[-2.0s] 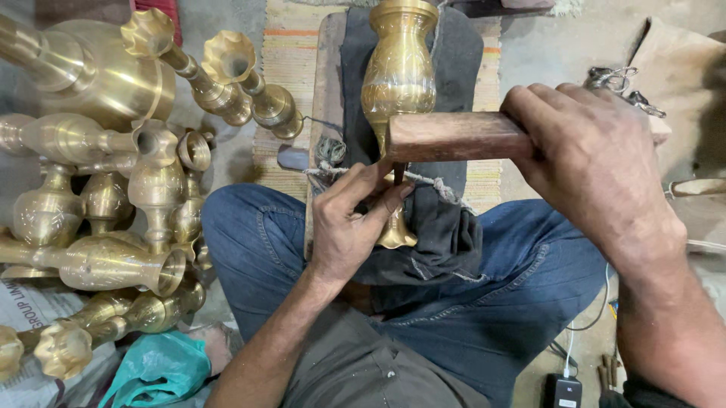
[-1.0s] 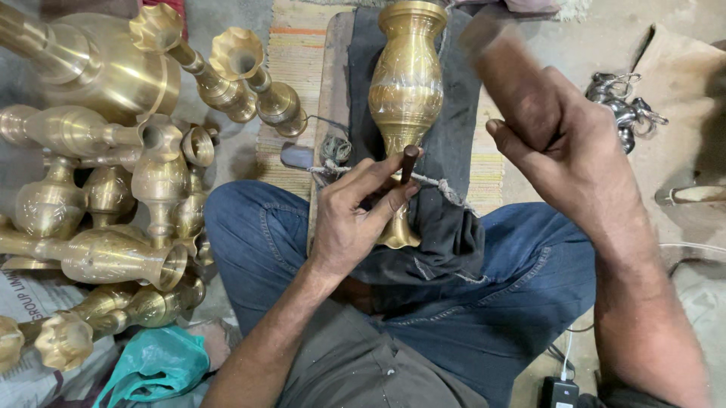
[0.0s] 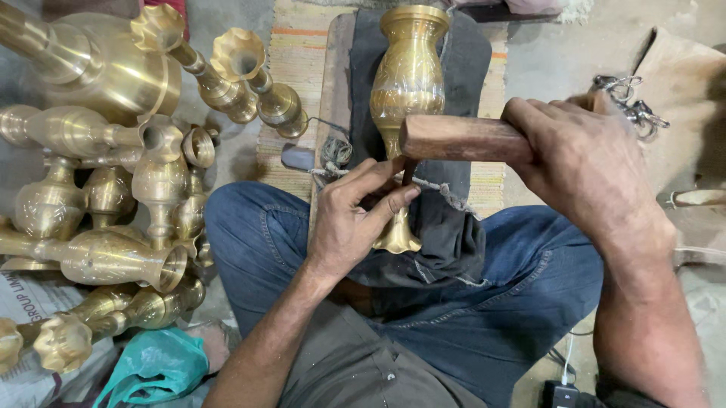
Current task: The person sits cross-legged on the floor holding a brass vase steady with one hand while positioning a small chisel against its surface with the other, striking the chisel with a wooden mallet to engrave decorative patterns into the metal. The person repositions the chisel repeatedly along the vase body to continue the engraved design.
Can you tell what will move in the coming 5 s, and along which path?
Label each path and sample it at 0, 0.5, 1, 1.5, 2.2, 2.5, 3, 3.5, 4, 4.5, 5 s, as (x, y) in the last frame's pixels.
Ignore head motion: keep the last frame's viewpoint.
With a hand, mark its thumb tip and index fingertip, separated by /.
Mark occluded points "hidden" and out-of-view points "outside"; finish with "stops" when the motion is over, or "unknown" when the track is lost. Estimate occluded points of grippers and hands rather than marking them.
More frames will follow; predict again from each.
wooden mallet stick: (493, 141) (488, 143) (506, 124) (523, 88) (489, 144) (483, 144) (473, 168) (409, 237) (497, 154) (516, 102) (489, 137)
small dark metal chisel: (408, 172) (406, 174) (407, 170) (407, 171) (404, 176) (401, 181) (382, 176) (322, 151) (426, 157) stops
engraved brass vase: (406, 107) (406, 107) (406, 107) (406, 107) (406, 107) (406, 107) (406, 107) (405, 93) stops
left hand: (414, 194)/(409, 160) (413, 199)/(410, 168) (412, 199)/(411, 160) (410, 200)/(403, 162) (408, 203)/(409, 165) (408, 206)/(409, 172) (380, 194)/(379, 157) (339, 166)/(329, 134) (423, 181)/(422, 143) (421, 179)/(419, 143) (420, 180)/(415, 146)
right hand: (508, 152)/(520, 130) (502, 154)/(513, 128) (507, 140)/(527, 119) (500, 137)/(525, 108) (499, 159)/(512, 136) (494, 148)/(504, 127) (478, 172)/(488, 149) (423, 236)/(420, 209) (471, 187)/(501, 178) (505, 124)/(533, 105) (494, 146)/(516, 132)

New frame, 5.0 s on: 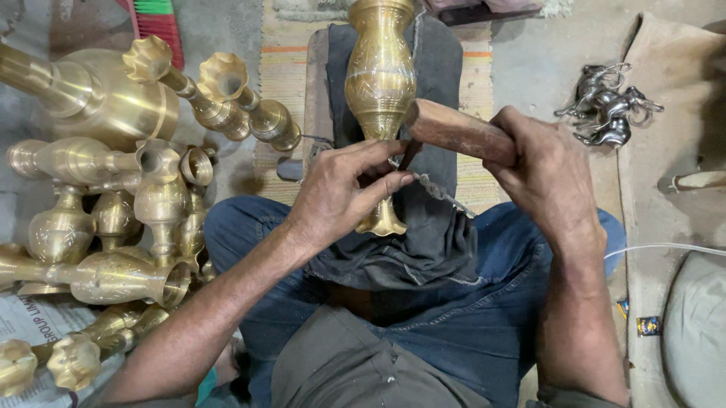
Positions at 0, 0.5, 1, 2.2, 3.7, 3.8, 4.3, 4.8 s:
wooden mallet stick: (476, 136) (492, 120) (524, 98) (483, 145) (532, 114) (489, 148) (523, 134) (475, 136)
small dark metal chisel: (408, 156) (412, 153) (412, 155) (407, 165) (406, 165) (403, 169) stops
left hand: (408, 183)/(402, 150) (408, 185)/(407, 151) (406, 185)/(408, 154) (403, 184)/(405, 152) (394, 192)/(412, 158) (394, 189)/(410, 155) (391, 194)/(409, 162) (384, 190)/(405, 163)
right hand: (482, 145)/(503, 129) (475, 145)/(496, 127) (479, 150)/(500, 136) (502, 149)/(520, 143) (495, 161)/(514, 134) (502, 158)/(521, 135) (495, 151)/(521, 135) (480, 161)/(498, 137)

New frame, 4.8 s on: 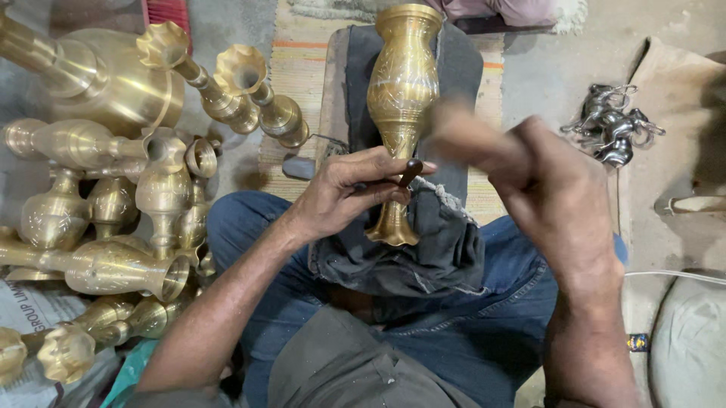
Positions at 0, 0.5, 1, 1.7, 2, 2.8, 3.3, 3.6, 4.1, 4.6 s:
wooden mallet stick: (490, 147) (443, 44) (483, 69) (495, 127) (491, 130) (493, 142) (525, 109) (491, 142) (497, 135) (591, 106)
small dark metal chisel: (410, 175) (356, 146) (421, 158) (422, 153) (419, 152) (422, 158) stops
left hand: (395, 194)/(418, 169) (364, 158)/(363, 124) (420, 186)/(415, 152) (422, 182)/(419, 143) (417, 180)/(413, 144) (418, 186)/(417, 146) (420, 184)/(419, 145) (420, 184)/(417, 146) (420, 186)/(421, 145) (422, 185)/(422, 143)
right hand: (494, 172)/(513, 150) (400, 84)/(427, 15) (452, 117)/(488, 83) (498, 153)/(510, 120) (495, 153)/(508, 119) (495, 157)/(517, 132) (501, 147)/(529, 135) (499, 154)/(518, 135) (492, 144)/(515, 121) (514, 125)/(529, 131)

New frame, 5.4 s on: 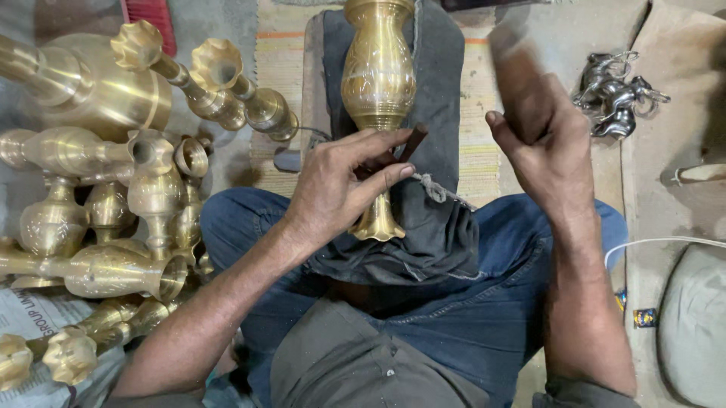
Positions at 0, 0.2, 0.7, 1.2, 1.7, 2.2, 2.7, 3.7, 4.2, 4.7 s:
wooden mallet stick: (524, 82) (535, 79) (478, 127) (613, 73) (493, 112) (414, 257) (401, 270) (493, 104) (488, 102) (475, 111)
small dark metal chisel: (412, 145) (412, 147) (409, 150) (407, 150) (406, 150) (322, 156) (387, 155) (396, 152) stops
left hand: (407, 173)/(407, 135) (408, 176)/(407, 135) (407, 177)/(407, 138) (404, 177)/(402, 139) (404, 178)/(401, 137) (331, 163)/(323, 132) (396, 179)/(391, 138) (400, 182)/(396, 146) (398, 180)/(396, 142) (399, 183)/(400, 140)
right hand: (490, 134)/(511, 121) (488, 136)/(509, 120) (487, 142)/(506, 126) (539, 87)/(543, 100) (487, 136)/(507, 108) (416, 255)/(393, 229) (412, 260)/(384, 227) (497, 117)/(512, 92) (485, 126)/(503, 91) (479, 132)/(497, 93)

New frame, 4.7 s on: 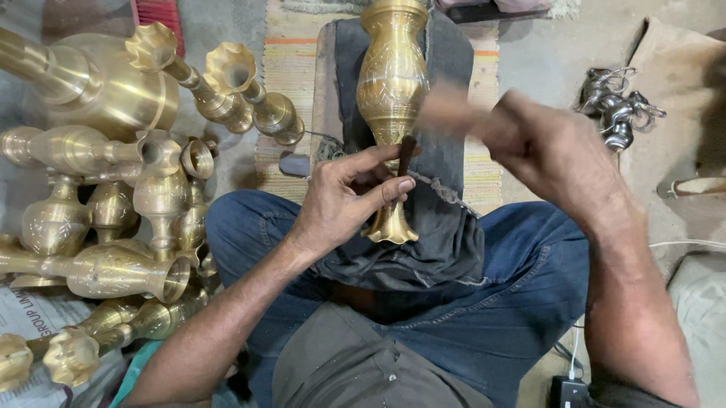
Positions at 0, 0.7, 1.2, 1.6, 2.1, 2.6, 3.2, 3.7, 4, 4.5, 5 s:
wooden mallet stick: (482, 120) (487, 136) (501, 112) (488, 134) (550, 65) (522, 77) (493, 134) (518, 102) (492, 139) (498, 135) (526, 106)
right hand: (486, 141)/(503, 104) (501, 148)/(520, 125) (498, 143)/(520, 122) (498, 150)/(512, 126) (503, 118)/(534, 106) (500, 140)/(526, 116) (498, 150)/(519, 123) (504, 143)/(527, 122) (505, 146)/(528, 123) (505, 146)/(528, 124) (508, 141)/(535, 122)

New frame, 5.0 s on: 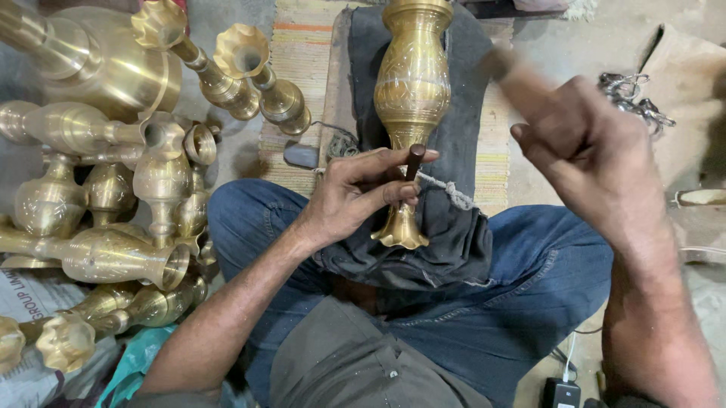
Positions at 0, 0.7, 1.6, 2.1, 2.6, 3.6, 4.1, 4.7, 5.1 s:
wooden mallet stick: (542, 108) (540, 111) (539, 106) (543, 91) (423, 258) (499, 129) (543, 105) (509, 140) (497, 146)
small dark metal chisel: (414, 164) (408, 166) (405, 168) (400, 169) (330, 144) (427, 162) (428, 161) (429, 163) (429, 167)
left hand: (405, 193)/(419, 150) (401, 193)/(417, 158) (398, 191)/(413, 160) (396, 192)/(410, 170) (338, 150)/(333, 117) (423, 191)/(423, 152) (424, 190)/(424, 151) (421, 195)/(424, 156) (424, 196)/(431, 156)
right hand: (521, 142)/(550, 124) (531, 146)/(549, 117) (511, 147)/(540, 130) (514, 148)/(550, 132) (426, 269)/(424, 236) (507, 158)/(518, 124) (499, 145)/(527, 144) (497, 153)/(518, 142) (502, 154)/(516, 145)

